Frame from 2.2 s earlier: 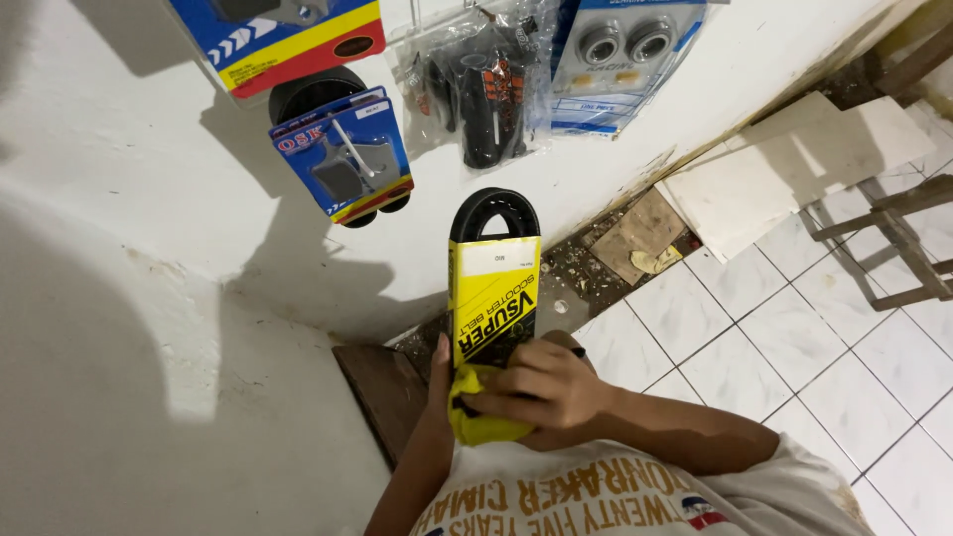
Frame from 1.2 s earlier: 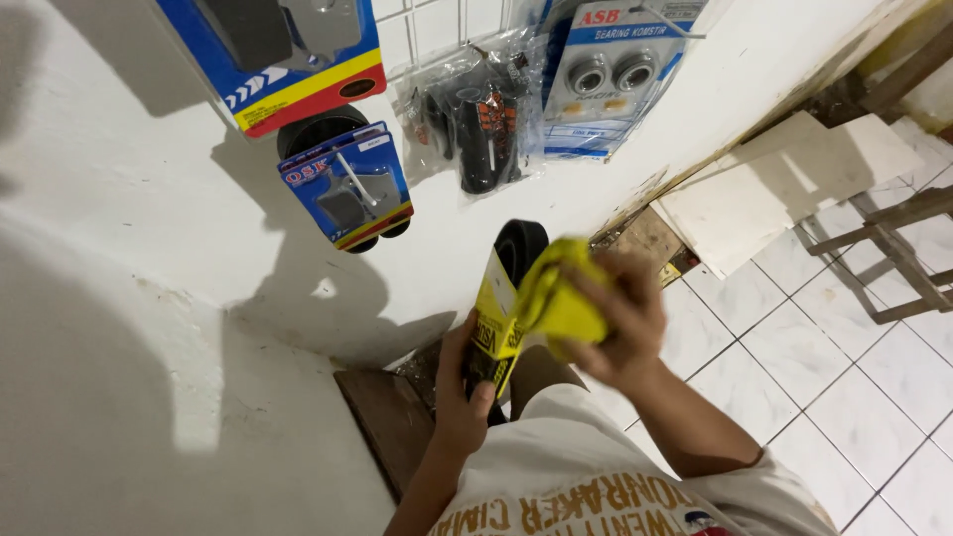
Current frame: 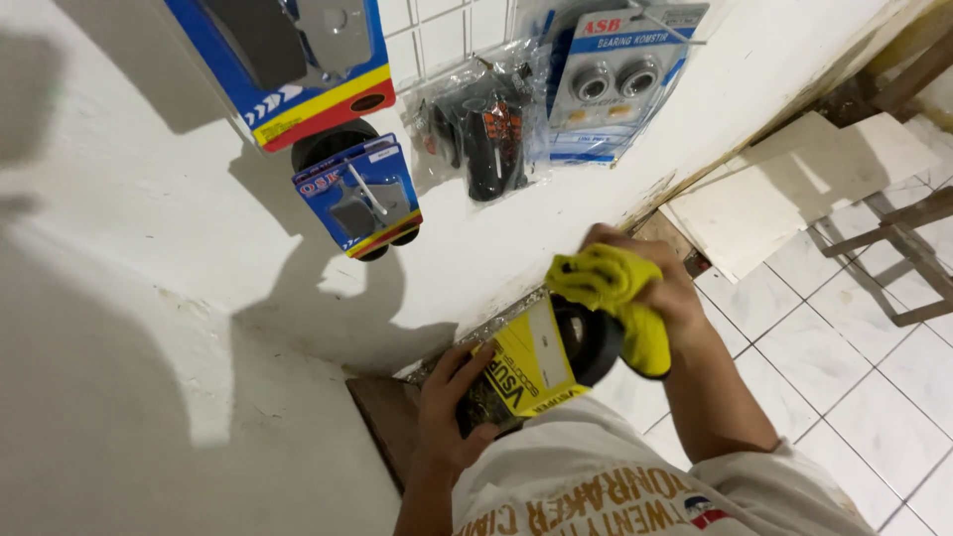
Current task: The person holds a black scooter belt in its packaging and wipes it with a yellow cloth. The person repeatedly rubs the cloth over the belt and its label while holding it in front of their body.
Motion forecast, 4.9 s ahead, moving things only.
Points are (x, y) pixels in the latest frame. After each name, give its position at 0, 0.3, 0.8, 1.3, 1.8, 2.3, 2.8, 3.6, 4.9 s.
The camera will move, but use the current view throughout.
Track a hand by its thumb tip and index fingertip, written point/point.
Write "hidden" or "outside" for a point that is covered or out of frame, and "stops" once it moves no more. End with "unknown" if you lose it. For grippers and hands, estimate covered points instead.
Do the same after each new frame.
black scooter belt in yellow sleeve: (536, 359) (507, 334) (536, 375) (554, 376) (512, 326) (492, 332) (489, 319) (500, 319) (515, 321)
yellow cloth: (616, 298) (557, 332) (617, 306) (624, 305) (507, 401) (526, 298) (529, 274) (536, 298) (583, 304)
left hand: (495, 421)/(484, 346) (485, 395)/(463, 335) (496, 435)/(491, 357) (502, 436)/(505, 359) (469, 366)/(485, 334) (495, 387)/(479, 325) (458, 349)/(471, 325) (472, 342)/(499, 316) (489, 363)/(474, 320)
right hand: (644, 285)/(587, 254) (570, 374)/(555, 309) (625, 298)/(592, 275) (627, 291)/(582, 264) (511, 425)/(498, 381) (542, 335)/(527, 266) (541, 299)/(521, 244) (546, 336)/(531, 272) (591, 330)/(587, 272)

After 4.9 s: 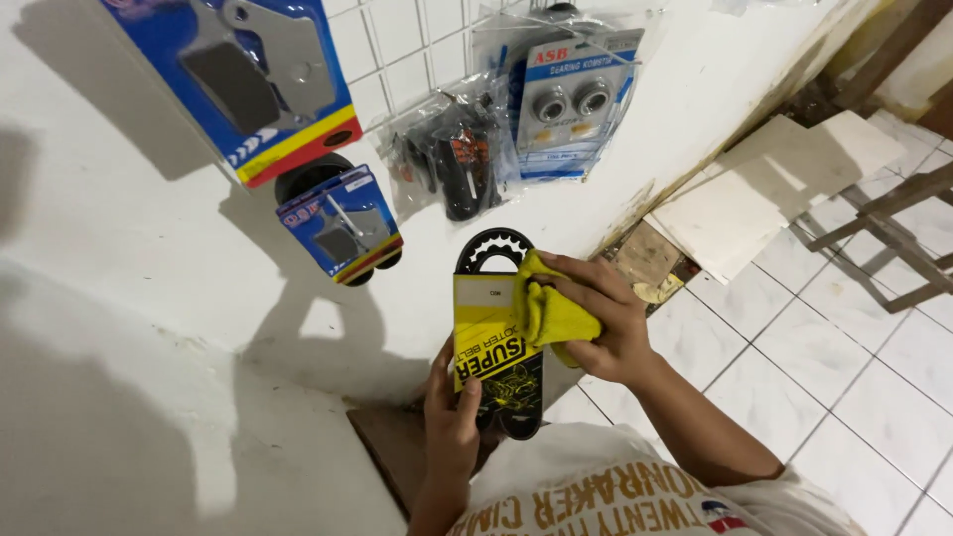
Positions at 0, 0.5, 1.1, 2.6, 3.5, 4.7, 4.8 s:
black scooter belt in yellow sleeve: (497, 333) (473, 323) (482, 329) (492, 346) (495, 347) (490, 335) (493, 342)
yellow cloth: (551, 308) (520, 322) (493, 376) (491, 299) (498, 295) (465, 372) (484, 319)
left hand: (476, 376)/(459, 337) (440, 382)/(445, 349) (440, 387)/(463, 361) (451, 391)/(468, 366) stops
right hand: (561, 332)/(551, 278) (521, 351)/(518, 291) (504, 407)/(478, 358) (503, 317)/(493, 272) (499, 321)/(506, 264) (480, 395)/(451, 362) (485, 347)/(482, 304)

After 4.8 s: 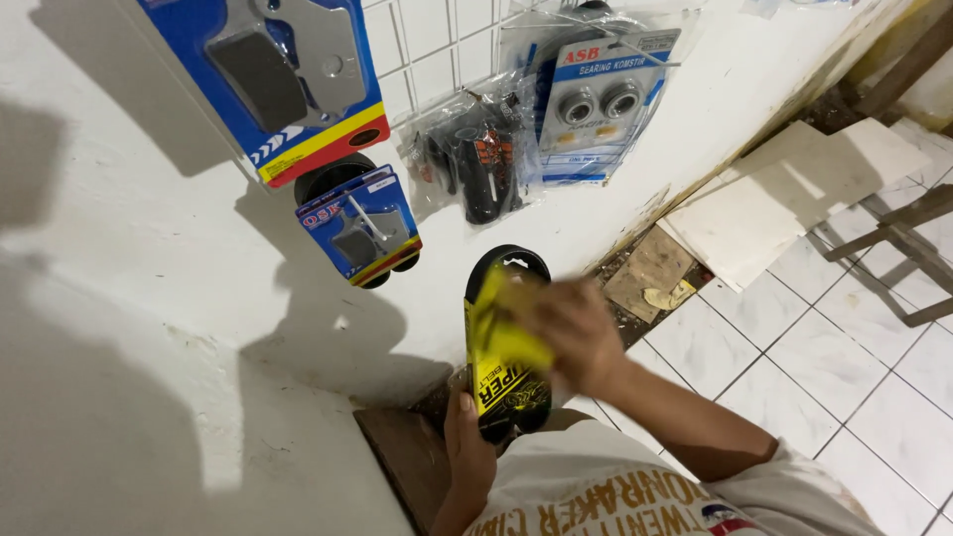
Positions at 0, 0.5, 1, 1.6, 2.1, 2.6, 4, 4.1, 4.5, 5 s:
black scooter belt in yellow sleeve: (508, 345) (511, 343) (503, 338) (511, 341) (506, 338) (502, 339) (491, 352) (488, 352) (487, 346) (479, 335)
yellow cloth: (508, 326) (498, 359) (505, 372) (528, 315) (530, 317) (533, 307) (531, 325) (528, 319) (527, 325) (513, 380)
left hand: (464, 395)/(485, 371) (468, 400)/(484, 370) (454, 392)/(480, 368) (466, 390)/(484, 368) (458, 387)/(483, 370) (447, 392)/(474, 361) (458, 399)/(456, 376) (454, 408)/(458, 378) (445, 402)/(455, 370) (441, 393)/(442, 365)
right hand: (507, 355)/(506, 310) (508, 372)/(481, 348) (518, 389)/(485, 368) (542, 327)/(522, 286) (540, 334)/(527, 289) (537, 324)/(535, 278) (547, 355)/(535, 311) (534, 339)/(527, 299) (544, 355)/(531, 307) (526, 405)/(502, 370)

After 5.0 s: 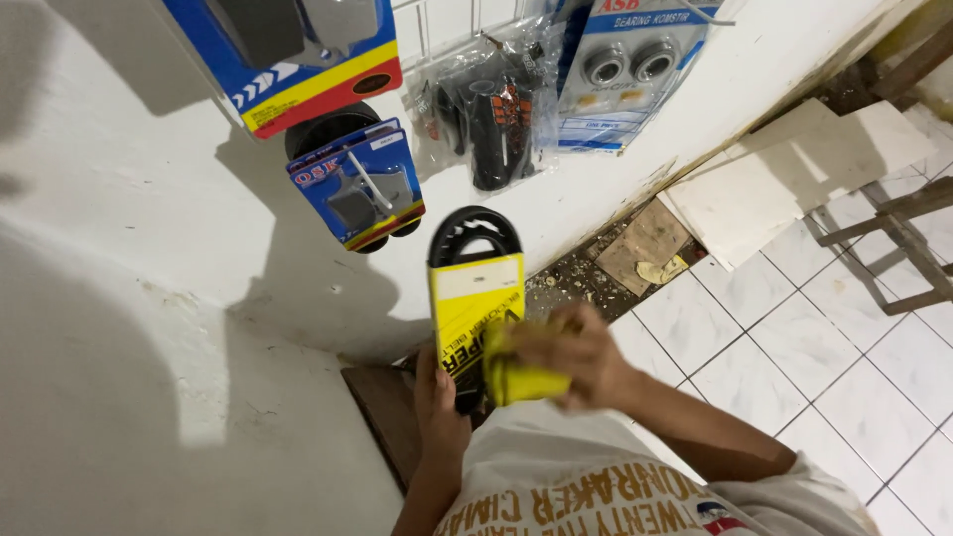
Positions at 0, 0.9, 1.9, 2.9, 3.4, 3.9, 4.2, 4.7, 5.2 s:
black scooter belt in yellow sleeve: (481, 311) (483, 301) (503, 303) (511, 306) (519, 314) (522, 318) (525, 320) stops
yellow cloth: (521, 365) (498, 423) (514, 414) (520, 389) (512, 411) (524, 344) (525, 359) (525, 329) (565, 269)
left hand: (440, 370)/(440, 340) (439, 355)/(465, 332) (454, 349)/(482, 331) (459, 356)/(481, 331) (456, 362)/(481, 338) (485, 372)/(491, 343) (495, 381)/(489, 347) stops
right hand: (533, 392)/(509, 355) (503, 425)/(484, 410) (532, 433)/(497, 416) (528, 415)/(500, 408) (524, 422)/(500, 401) (525, 382)/(513, 339) (537, 368)/(521, 328) (532, 362)/(511, 323) (551, 317)/(560, 253)

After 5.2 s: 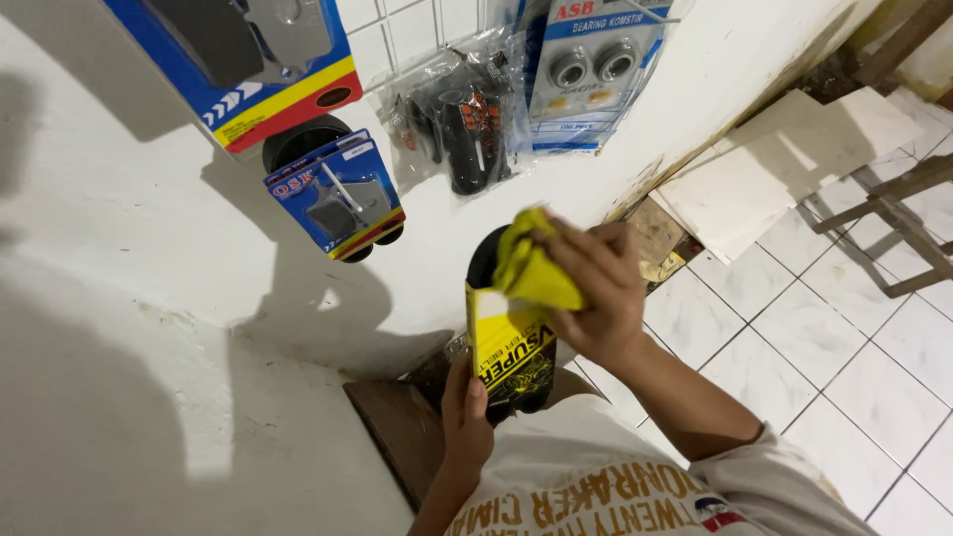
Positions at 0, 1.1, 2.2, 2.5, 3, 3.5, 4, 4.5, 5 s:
black scooter belt in yellow sleeve: (511, 329) (503, 321) (497, 319) (492, 328) (485, 330) (479, 330) (495, 331) (478, 312) (478, 317)
yellow cloth: (533, 266) (481, 349) (469, 351) (498, 295) (511, 292) (518, 307) (543, 285) (520, 374) (519, 331)
left hand: (477, 380)/(478, 351) (472, 381)/(471, 350) (463, 377)/(464, 351) (461, 375)/(464, 352) (444, 376)/(454, 348) (424, 374)/(447, 347) (439, 371)/(463, 361) (423, 359)/(453, 345) (425, 365)/(447, 342)
right hand: (522, 314)/(528, 252) (493, 366)/(477, 324) (483, 365)/(454, 339) (511, 319)/(507, 271) (522, 316)/(516, 265) (524, 328)/(519, 289) (547, 306)/(543, 260) (528, 388)/(512, 355) (530, 360)/(511, 318)

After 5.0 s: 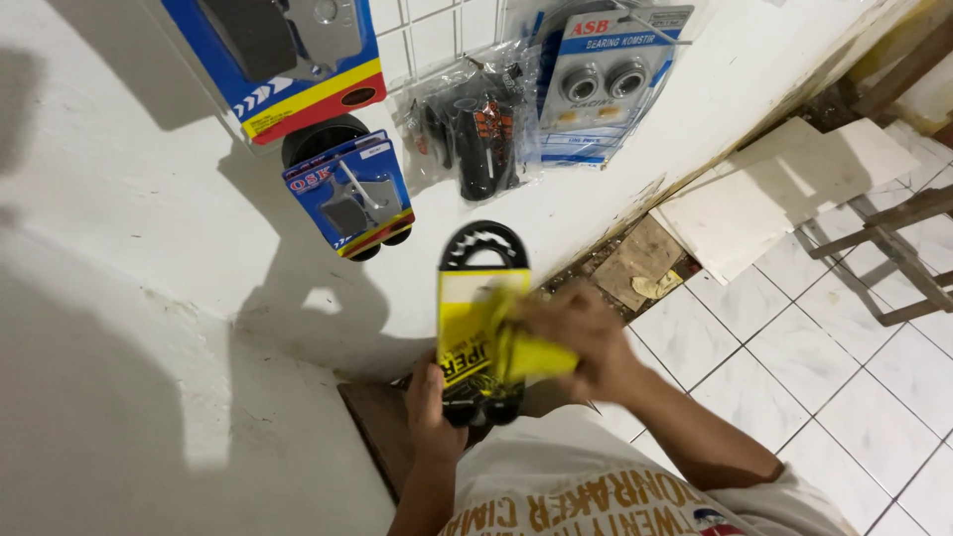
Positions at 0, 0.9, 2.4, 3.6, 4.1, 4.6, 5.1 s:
black scooter belt in yellow sleeve: (482, 323) (506, 325) (494, 322) (499, 338) (506, 337) (505, 339) (500, 342)
yellow cloth: (526, 338) (509, 349) (482, 394) (527, 276) (535, 268) (524, 275) (511, 293)
left hand: (428, 369)/(450, 346) (449, 365)/(472, 353) (448, 370)/(461, 350) (445, 376)/(464, 354) (451, 375)/(473, 363) (450, 377)/(472, 358) (446, 378)/(469, 366)
right hand: (536, 367)/(518, 325) (517, 381)/(498, 339) (483, 400)/(473, 388) (535, 289)/(533, 246) (541, 280)/(545, 236) (524, 294)/(532, 237) (513, 326)/(513, 273)

